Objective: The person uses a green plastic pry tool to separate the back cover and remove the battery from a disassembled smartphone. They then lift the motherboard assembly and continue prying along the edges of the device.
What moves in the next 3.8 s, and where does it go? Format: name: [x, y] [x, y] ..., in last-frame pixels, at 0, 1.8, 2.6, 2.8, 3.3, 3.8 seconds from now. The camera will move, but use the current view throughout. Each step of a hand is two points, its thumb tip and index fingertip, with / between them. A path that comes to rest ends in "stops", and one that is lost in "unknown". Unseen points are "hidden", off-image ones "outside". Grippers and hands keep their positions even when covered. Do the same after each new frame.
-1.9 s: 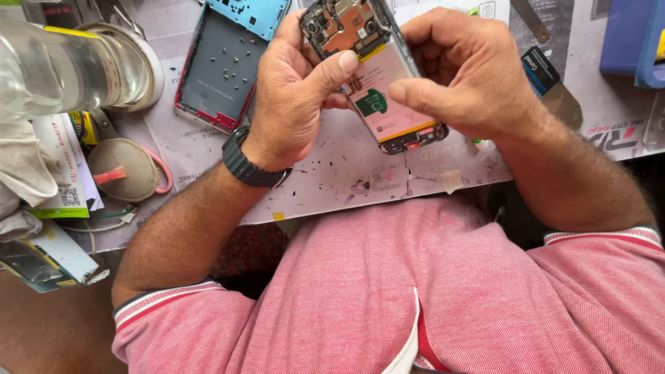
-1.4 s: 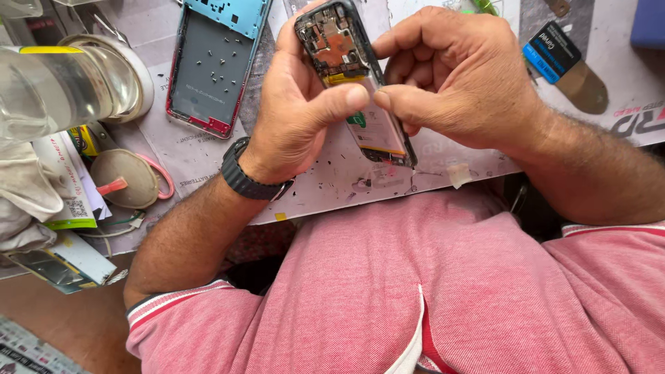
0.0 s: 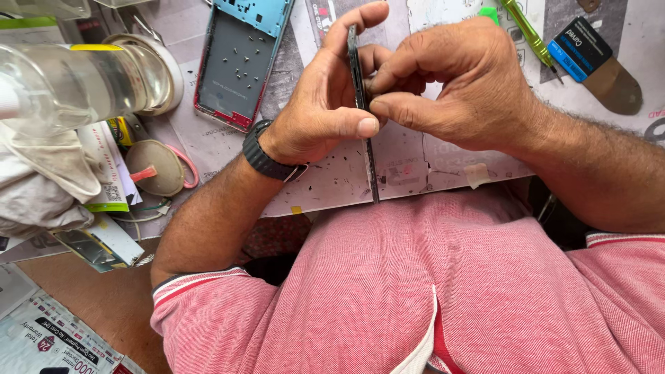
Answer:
opened smartphone chassis: [364, 112] [334, 76] [361, 97] [368, 95] [379, 91] [387, 62]
white phone battery with yellow edges: hidden hidden [370, 132] [372, 124] [379, 110] [389, 81]
green plastic utility knife: [488, 16] [488, 16] [480, 64] [503, 76] [478, 79] [478, 46]
left hand: [374, 133]/[377, 15] [337, 47]/outside [359, 77]/[349, 24] [358, 61]/[357, 49] [358, 56]/[362, 51] [361, 41]/[370, 42]
right hand: [380, 108]/[383, 88] [521, 75]/[537, 57] [482, 68]/[487, 77] [493, 49]/[492, 75] [478, 93]/[473, 83] [427, 112]/[440, 57]

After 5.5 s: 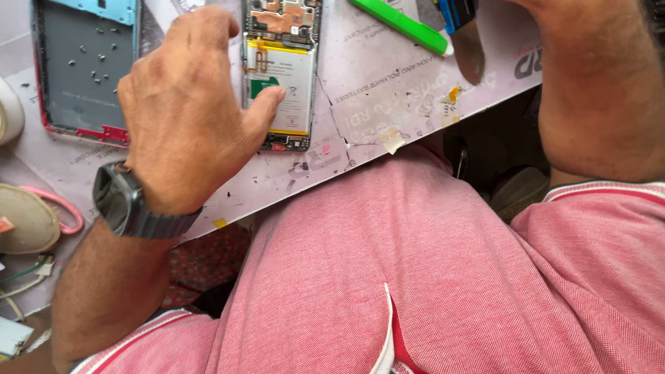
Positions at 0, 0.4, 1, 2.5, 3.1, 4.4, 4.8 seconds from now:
green plastic utility knife: [400, 22] [400, 22] hidden [372, 29] [374, 26] [342, 123] [338, 108]
left hand: [274, 92]/[226, 36] [272, 117]/[244, 53] [275, 104]/[233, 56] [281, 97]/[251, 49] [284, 97]/[253, 48] [246, 107]/[228, 70] [244, 100]/[220, 76]

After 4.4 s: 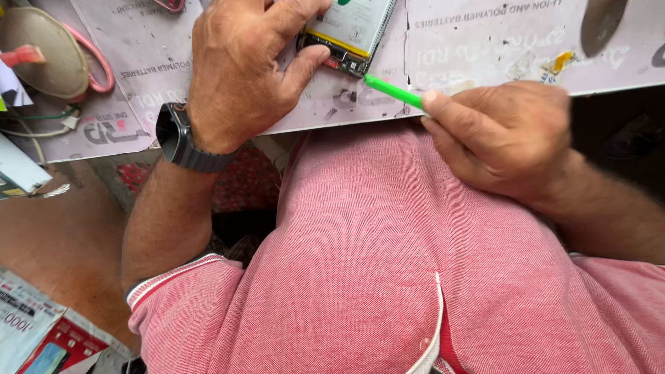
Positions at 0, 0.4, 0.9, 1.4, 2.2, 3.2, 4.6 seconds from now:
white phone battery with yellow edges: [353, 19] [353, 19] [353, 19] [347, 1] [91, 25] outside outside
green plastic utility knife: [426, 102] [427, 84] [424, 88] [425, 98] [446, 76] [452, 86] hidden
left hand: [319, 56]/[318, 8] [318, 48]/[303, 12] [317, 55]/outside [317, 44]/[318, 31] [97, 44]/[77, 63] outside outside
right hand: [431, 112]/[430, 96] [430, 92]/[427, 78] [427, 98]/[414, 87] [419, 104]/[413, 92] [440, 96]/[450, 78] [438, 99]/[454, 81] unknown

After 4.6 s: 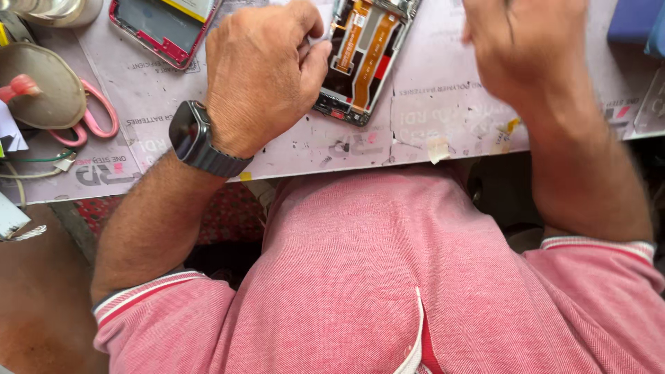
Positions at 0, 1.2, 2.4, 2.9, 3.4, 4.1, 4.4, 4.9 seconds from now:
opened smartphone chassis: [368, 42] [368, 16] [377, 13] stops
green plastic utility knife: hidden [476, 21] [485, 6] [466, 53] outside [474, 18] outside outside
left hand: [324, 48]/[316, 36] [328, 27]/outside [342, 56]/[338, 16] [354, 55]/outside [343, 78]/[336, 19] [354, 68]/[339, 14] [353, 62]/[340, 9] [329, 37]/[331, 5]

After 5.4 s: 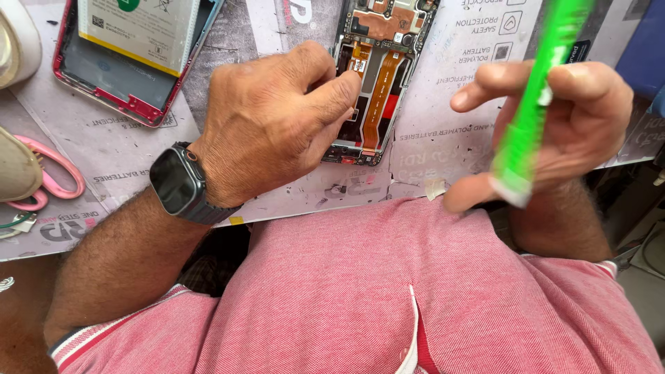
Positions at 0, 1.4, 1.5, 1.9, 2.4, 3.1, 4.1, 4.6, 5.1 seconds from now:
green plastic utility knife: [540, 93] [518, 31] [522, 25] [524, 39] [478, 191] [529, 24] [566, 54] [569, 36] [584, 44]
left hand: [350, 105]/[359, 79] [337, 100]/[362, 70] [337, 103]/[362, 71] [345, 103]/[360, 76] [386, 219]/[389, 209] [357, 98]/[368, 71] [361, 101]/[365, 78] [359, 103]/[361, 80] [358, 103]/[367, 75]
right hand: [461, 198]/[551, 65] [508, 41]/[500, 26] [508, 38]/[500, 23] [505, 56]/[508, 34] [473, 196]/[464, 179] [514, 26]/[515, 28] [537, 59]/[544, 29] [544, 47]/[543, 35] [558, 51]/[555, 30]

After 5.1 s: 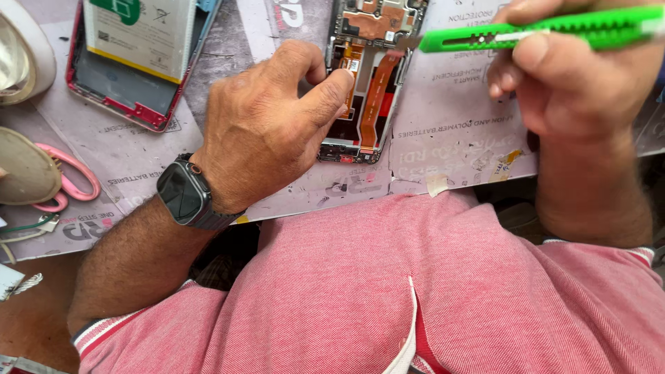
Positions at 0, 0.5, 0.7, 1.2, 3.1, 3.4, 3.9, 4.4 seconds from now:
opened smartphone chassis: [369, 71] [369, 71] [369, 71] [369, 71] [386, 71] [391, 81] [389, 69] [407, 70]
green plastic utility knife: [540, 31] [482, 55] [482, 54] [509, 57] [503, 92] stops
left hand: [343, 105]/[346, 79] [344, 113]/[323, 85] [345, 114]/[320, 85] [345, 112]/[315, 89] [349, 146]/[329, 91] [315, 25]/[323, 38] [347, 19]/[355, 21] [350, 67]/[395, 36]
right hand: [524, 41]/[520, 22] [459, 64]/[472, 40] [464, 62]/[475, 38] [492, 68]/[498, 41] unknown

